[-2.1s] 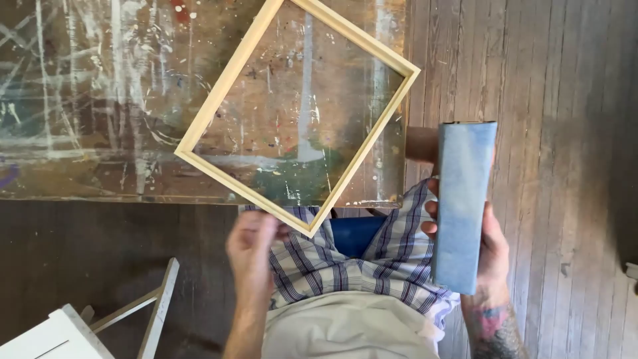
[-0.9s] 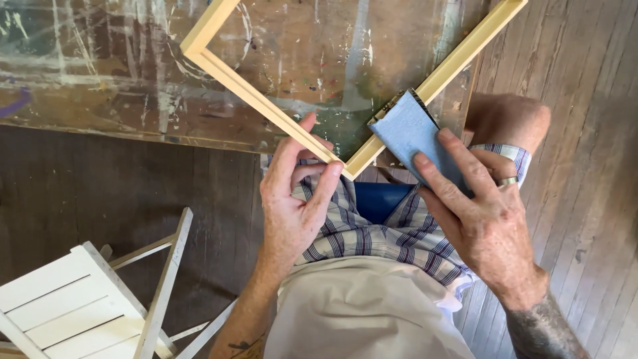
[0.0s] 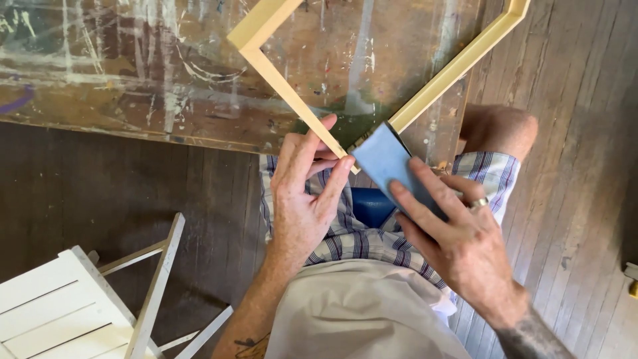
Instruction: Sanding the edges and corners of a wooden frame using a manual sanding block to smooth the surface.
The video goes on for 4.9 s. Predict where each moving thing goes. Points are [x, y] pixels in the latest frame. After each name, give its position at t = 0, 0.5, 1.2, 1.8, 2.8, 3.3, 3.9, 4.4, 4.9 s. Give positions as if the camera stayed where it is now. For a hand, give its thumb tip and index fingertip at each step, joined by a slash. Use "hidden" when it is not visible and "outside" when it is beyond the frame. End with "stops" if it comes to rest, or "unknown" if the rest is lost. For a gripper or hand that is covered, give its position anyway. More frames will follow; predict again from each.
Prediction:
light wooden frame: [374, 45] [388, 46] [364, 31] [366, 35] [348, 35] [358, 42] [348, 41] [336, 34] [346, 100]
blue sanding block: [409, 187] [417, 183] [430, 147] [494, 130] [454, 157] [515, 127] [519, 118] [514, 127] [524, 135]
left hand: [347, 160]/[332, 118] [356, 164]/[342, 128] [345, 157]/[326, 112] [346, 156]/[327, 112] [326, 160]/[320, 128] [334, 165]/[325, 134] [329, 164]/[321, 128] [325, 163]/[314, 127] [309, 191]/[295, 167]
right hand: [400, 217]/[396, 184] [406, 217]/[408, 177] [429, 180]/[434, 134] [476, 157]/[483, 120] [441, 185]/[449, 144] [496, 157]/[506, 108] [503, 146]/[517, 96] [501, 155]/[510, 112] [510, 160]/[515, 118]

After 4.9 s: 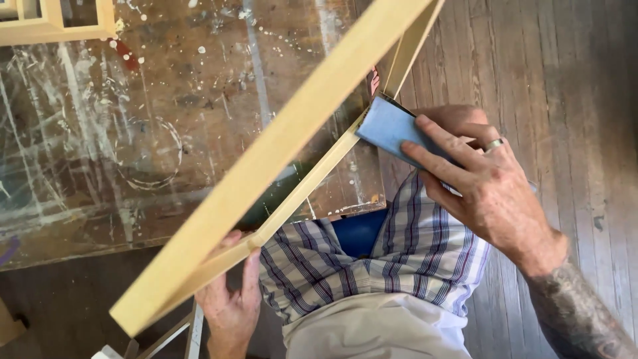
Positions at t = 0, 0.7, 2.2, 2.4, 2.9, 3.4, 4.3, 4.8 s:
light wooden frame: [279, 155] [294, 158] [238, 132] [239, 126] [243, 130] [236, 124] [234, 117] [233, 114]
blue sanding block: [424, 152] [415, 164] [443, 138] [433, 149] [430, 151] [404, 130] [369, 220] [417, 166]
left hand: [256, 252]/[232, 238] [258, 253]/[260, 248] [247, 247]/[227, 223] [246, 247]/[226, 223] [248, 249]/[225, 226] [246, 249]/[226, 227] [242, 245]/[223, 218] [237, 240]/[219, 212]
right hand: [424, 175]/[406, 141] [413, 189]/[395, 155] [428, 165]/[410, 132] [418, 183]/[400, 148] [425, 178]/[407, 139] [386, 153]/[370, 119] [367, 250]/[340, 221] [414, 201]/[404, 159]

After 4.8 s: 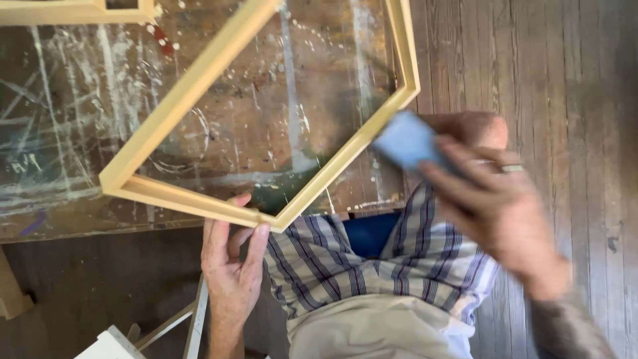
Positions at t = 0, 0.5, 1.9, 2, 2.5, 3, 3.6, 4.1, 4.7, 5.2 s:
light wooden frame: [267, 105] [328, 102] [302, 114] [301, 116] [304, 116] [299, 111] [296, 108] [303, 111] [295, 112] [294, 111]
blue sanding block: [444, 168] [420, 192] [381, 219] [397, 211] [380, 225] [379, 227] [380, 228] [370, 229] [373, 242] [386, 229]
left hand: [262, 228]/[246, 199] [153, 239]/[50, 182] [291, 182]/[283, 163] stops
right hand: [438, 203]/[432, 160] [415, 221]/[408, 190] [368, 233]/[352, 199] [389, 226]/[375, 194] [362, 243]/[349, 206] [361, 245]/[350, 209] [362, 246]/[352, 207] [349, 240]/[337, 209] [353, 255]/[343, 220] [372, 239]/[359, 204]

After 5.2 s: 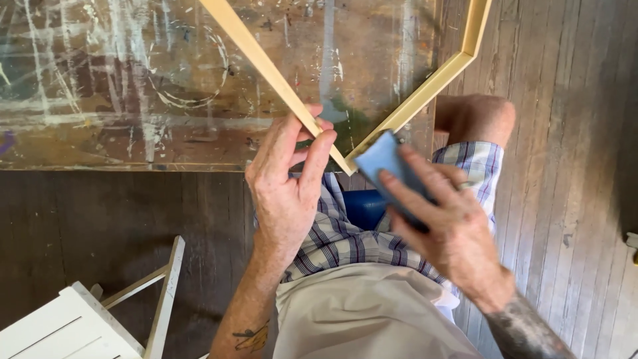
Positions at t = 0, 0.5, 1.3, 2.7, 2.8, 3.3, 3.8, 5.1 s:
light wooden frame: [349, 52] [333, 40] [317, 30] [303, 26] [302, 22] [308, 19] [306, 23] [299, 23]
blue sanding block: [411, 197] [417, 168] [461, 157] [500, 124] [483, 120] [483, 121] [495, 127] [475, 141]
left hand: [328, 135]/[320, 111] [324, 137]/[317, 114] [323, 140]/[316, 117] [321, 153]/[313, 134] [315, 153]/[311, 131] [320, 150]/[312, 133] [320, 148]/[314, 134] [317, 152]/[314, 133]
right hand: [391, 208]/[389, 169] [393, 182]/[394, 139] [439, 170]/[445, 127] [467, 126]/[472, 90] [447, 136]/[455, 91] [452, 137]/[456, 94] [469, 150]/[476, 105] [456, 158]/[449, 116]

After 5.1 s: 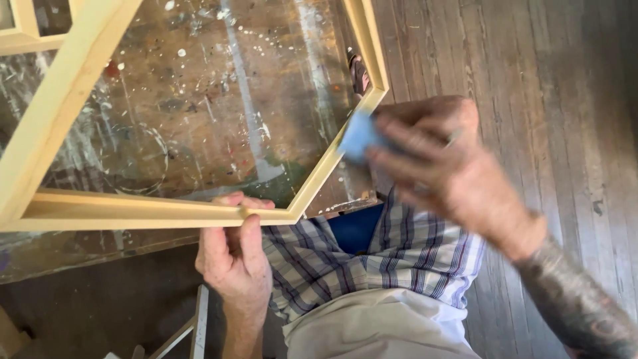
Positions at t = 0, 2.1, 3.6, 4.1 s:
light wooden frame: [199, 110] hidden [262, 115] [261, 106]
blue sanding block: [409, 162] [355, 200] [348, 203] [356, 167]
right hand: [400, 179]/[374, 146] [345, 209]/[320, 181] [333, 215]/[315, 181] [342, 195]/[328, 153]

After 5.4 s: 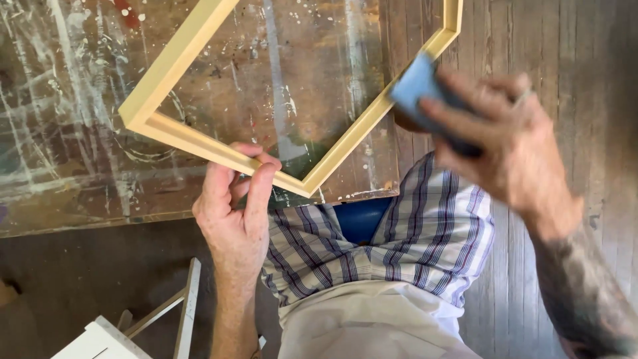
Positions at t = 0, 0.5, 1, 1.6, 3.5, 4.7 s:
light wooden frame: [294, 70] [293, 65] [299, 55] [299, 42] [256, 52] [258, 64]
blue sanding block: [454, 118] [422, 124] [468, 92] [473, 94] [384, 151] [398, 171]
left hand: [264, 165]/[258, 154] [263, 171]/[256, 156] [266, 174]/[259, 161] [265, 179]/[258, 164] outside [285, 161]/[279, 135]
right hand: [422, 155]/[419, 105] [406, 158]/[397, 108] [434, 126]/[437, 77] [446, 126]/[449, 78] [370, 165]/[351, 132] [391, 191]/[376, 154]

